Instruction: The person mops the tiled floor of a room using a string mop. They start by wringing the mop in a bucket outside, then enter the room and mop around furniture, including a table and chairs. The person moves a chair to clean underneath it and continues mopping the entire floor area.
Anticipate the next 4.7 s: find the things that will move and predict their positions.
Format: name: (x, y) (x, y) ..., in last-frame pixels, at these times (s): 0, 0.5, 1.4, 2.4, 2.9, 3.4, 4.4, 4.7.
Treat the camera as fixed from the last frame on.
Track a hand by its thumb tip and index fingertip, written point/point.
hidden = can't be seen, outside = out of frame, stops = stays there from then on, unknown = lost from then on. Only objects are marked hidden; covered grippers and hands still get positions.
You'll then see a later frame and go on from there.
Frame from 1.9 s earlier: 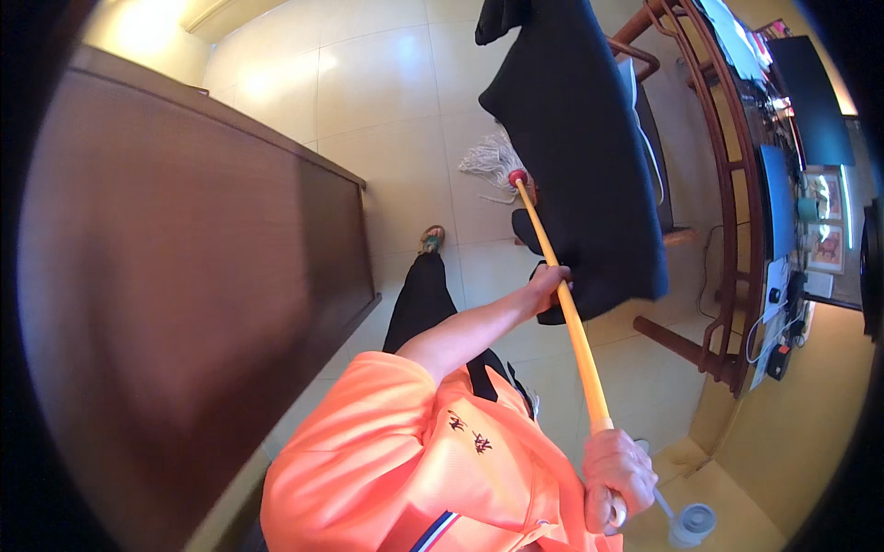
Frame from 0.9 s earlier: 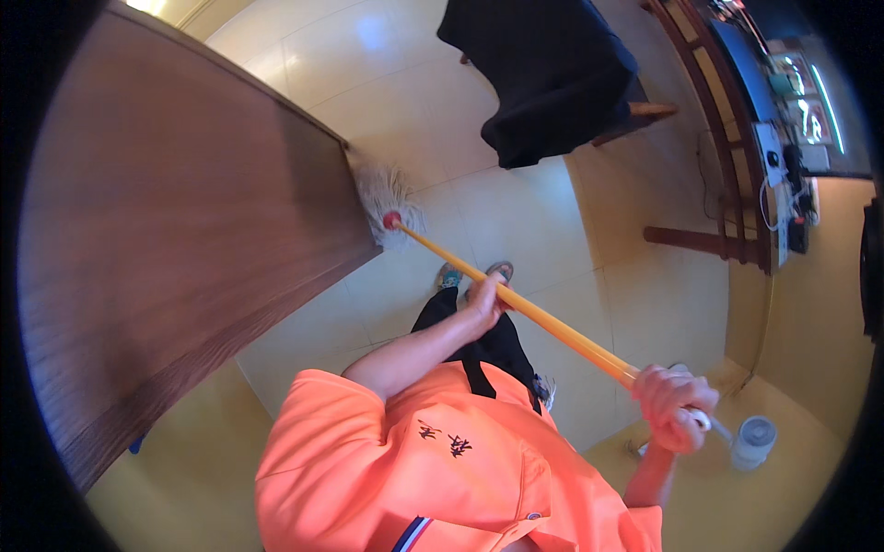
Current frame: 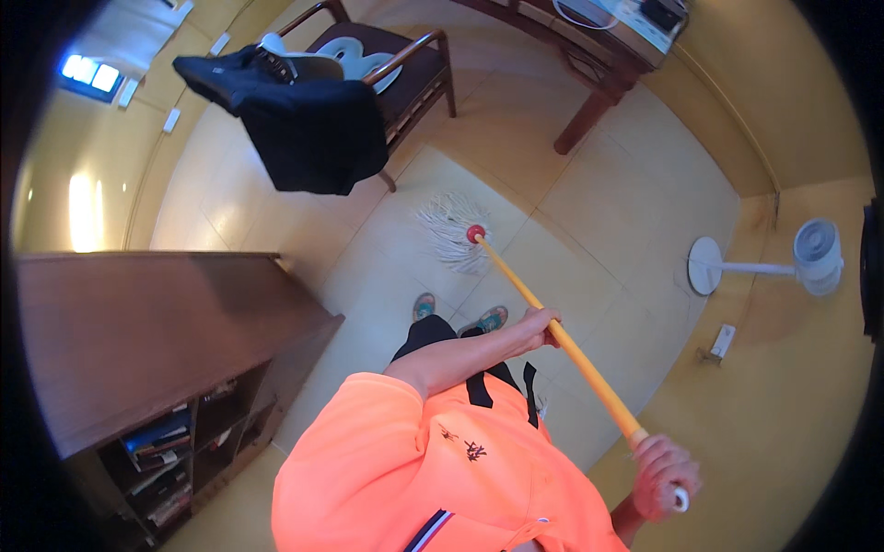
string mop with yellow handle: (519, 286) (499, 189) (664, 436) (542, 413) (692, 352) (747, 294) (516, 457) (468, 489)
left hand: (556, 314)/(554, 316) (492, 217)/(493, 219) (635, 454)/(632, 454) (525, 385)/(522, 388) (656, 349)/(655, 352) (725, 300)/(721, 302) (532, 426)/(531, 428) (481, 455)/(483, 457)
right hand: (660, 480)/(656, 480) (587, 330)/(583, 330) outside (646, 510)/(641, 511) (729, 478)/(725, 479) (757, 380)/(756, 380) (621, 523)/(617, 519) (558, 551)/(559, 548)

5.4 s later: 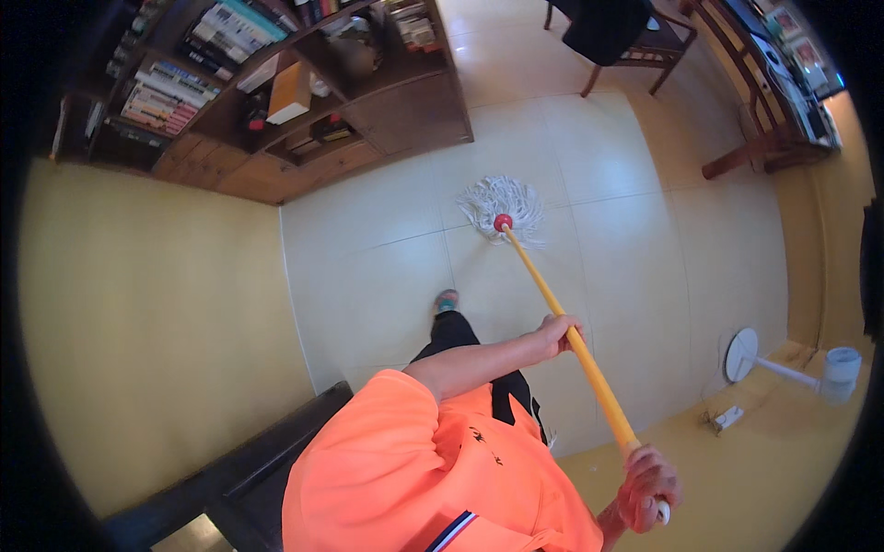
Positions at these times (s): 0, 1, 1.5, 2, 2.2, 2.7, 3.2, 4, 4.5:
string mop with yellow handle: (547, 294) (272, 263) (374, 243) (270, 291) (241, 330) (225, 333) (266, 321) (233, 431) (264, 319)
dark wooden door with glass panes: (242, 483) (242, 483) (242, 483) (242, 483) (242, 483) (222, 522) (262, 549) outside (246, 537)
left hand: (577, 321)/(576, 325) (341, 253)/(341, 255) (478, 231)/(479, 236) (338, 257)/(343, 260) (286, 290)/(296, 290) (270, 442)/(267, 441) (307, 445)/(305, 443) stops
right hand: (644, 493)/(641, 490) (268, 250)/(276, 257) (340, 322)/(356, 342) (211, 302)/(225, 305) (172, 294)/(184, 300) (168, 236)/(174, 240) (222, 193)/(224, 196) (202, 380)/(206, 380) (197, 203)/(210, 202)

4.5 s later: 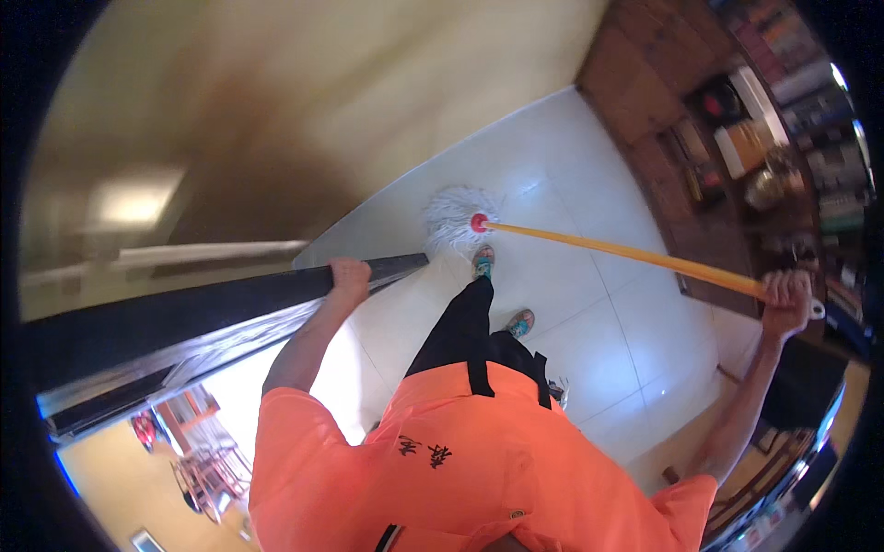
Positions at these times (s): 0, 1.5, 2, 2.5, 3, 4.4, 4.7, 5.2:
string mop with yellow handle: (608, 247) (561, 429) (506, 489) (590, 425) (515, 310) (456, 388) (430, 411) (385, 409)
dark wooden door with glass panes: (186, 328) hidden (318, 144) stops
left hand: (357, 279)/(355, 273) (519, 416)/(516, 411) (465, 474)/(464, 469) (559, 416)/(556, 412) (489, 301)/(486, 300) (438, 398)/(437, 397) (407, 420)/(405, 419) (406, 313)/(403, 309)
right hand: (796, 278)/(789, 287) (488, 541)/(483, 537) (456, 543)/(448, 541) (516, 519)/(511, 517) (515, 461)/(509, 459) (323, 484)/(323, 482) (292, 493)/(292, 487) (344, 471)/(338, 471)

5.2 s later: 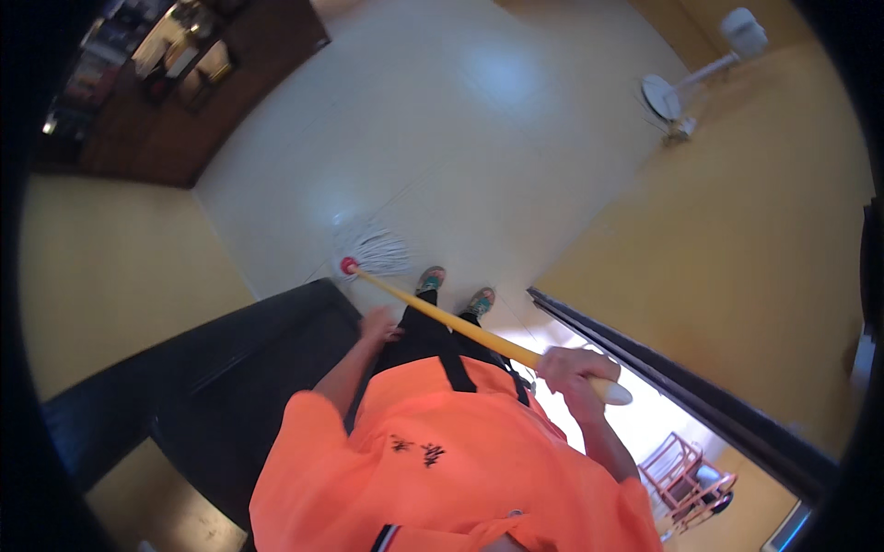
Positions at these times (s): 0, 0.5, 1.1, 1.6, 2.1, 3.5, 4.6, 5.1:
string mop with yellow handle: (442, 316) (511, 294) (685, 281) (652, 268) (623, 393) (604, 337) (569, 404) (609, 424)
dark wooden door with glass panes: (200, 407) (208, 390) (376, 540) stops
left hand: (399, 306)/(400, 311) (294, 357)/(277, 351) (421, 260)/(424, 258) (456, 270)/(458, 269) (735, 278)/(754, 255) (597, 354)/(597, 352) (581, 388)/(577, 388) (615, 404)/(609, 406)
right hand: (566, 376)/(571, 384) (668, 337)/(655, 360) (730, 351)/(730, 355) (630, 331)/(631, 333) (612, 475)/(609, 482) (680, 465)/(675, 461) (682, 485)/(679, 483) (666, 519)/(667, 512)

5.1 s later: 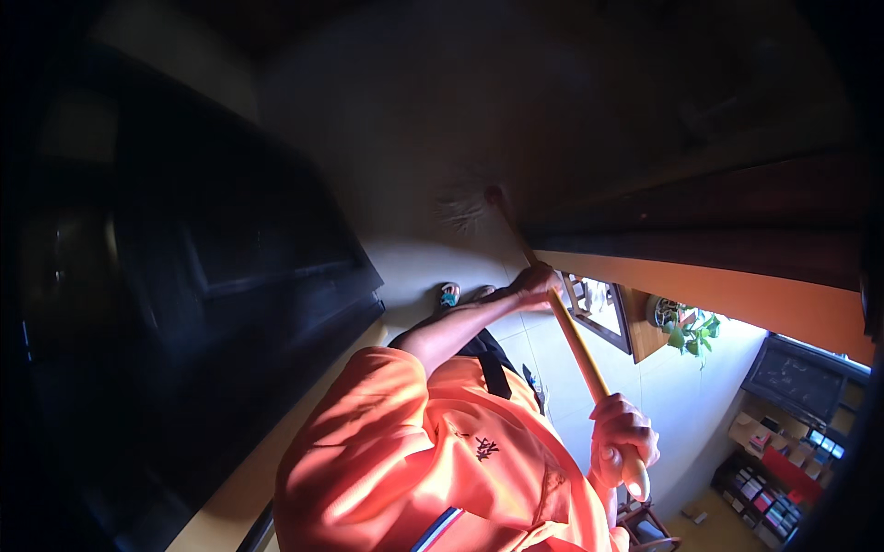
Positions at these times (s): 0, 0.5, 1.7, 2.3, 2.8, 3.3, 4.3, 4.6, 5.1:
string mop with yellow handle: (532, 258) (458, 313) (483, 447) (557, 462) (530, 495) (421, 514) (231, 472) (192, 447) (144, 394)
left hand: (558, 298)/(549, 297) (491, 321)/(480, 326) (517, 419)/(508, 424) (573, 465)/(571, 464) (554, 480)/(547, 479) (471, 485)/(466, 485) (268, 446)/(262, 443) (228, 440)/(216, 431) (196, 411)/(197, 408)
right hand: (608, 447)/(612, 438) (588, 454)/(587, 449) (591, 546)/(592, 541) outside outside outside (259, 539)/(253, 542) (213, 500)/(206, 501) (162, 419)/(160, 419)

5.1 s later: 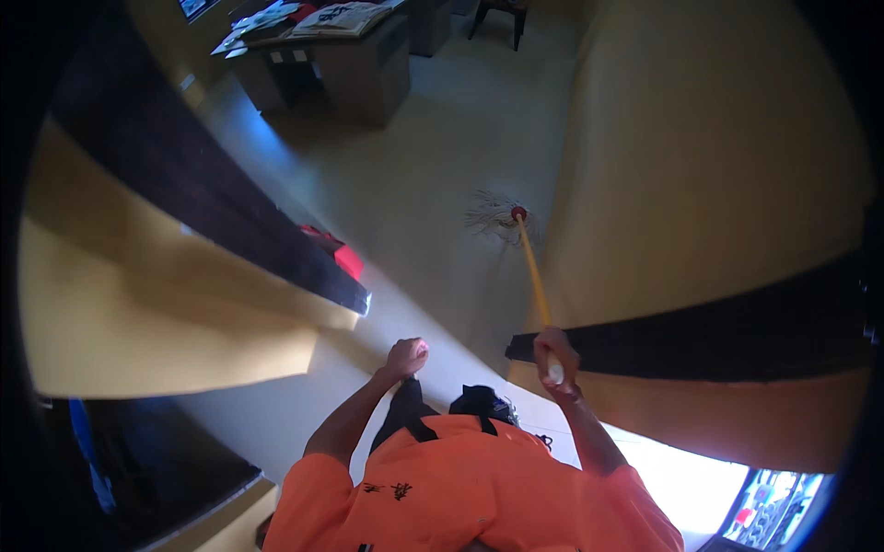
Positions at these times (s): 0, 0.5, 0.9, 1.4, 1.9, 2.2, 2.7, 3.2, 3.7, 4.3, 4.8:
string mop with yellow handle: (536, 283) (541, 148) (541, 80) (538, 36) (545, 11) (543, 1) outside outside outside outside outside
black metal chair with orange wooden seat: (500, 17) (500, 17) (500, 17) (500, 17) (500, 17) (500, 17) (500, 17) (478, 11) stops
left hand: (425, 351)/(425, 347) (426, 246)/(426, 251) (401, 169)/(401, 174) (435, 75)/(435, 79) (446, 39)/(446, 43) (459, 28)/(459, 31) outside stops
right hand: (544, 347)/(546, 345) (555, 195)/(556, 193) (557, 107)/(558, 107) (551, 49)/(552, 51) (554, 20)/(555, 22) (553, 7)/(553, 8) outside outside outside outside outside

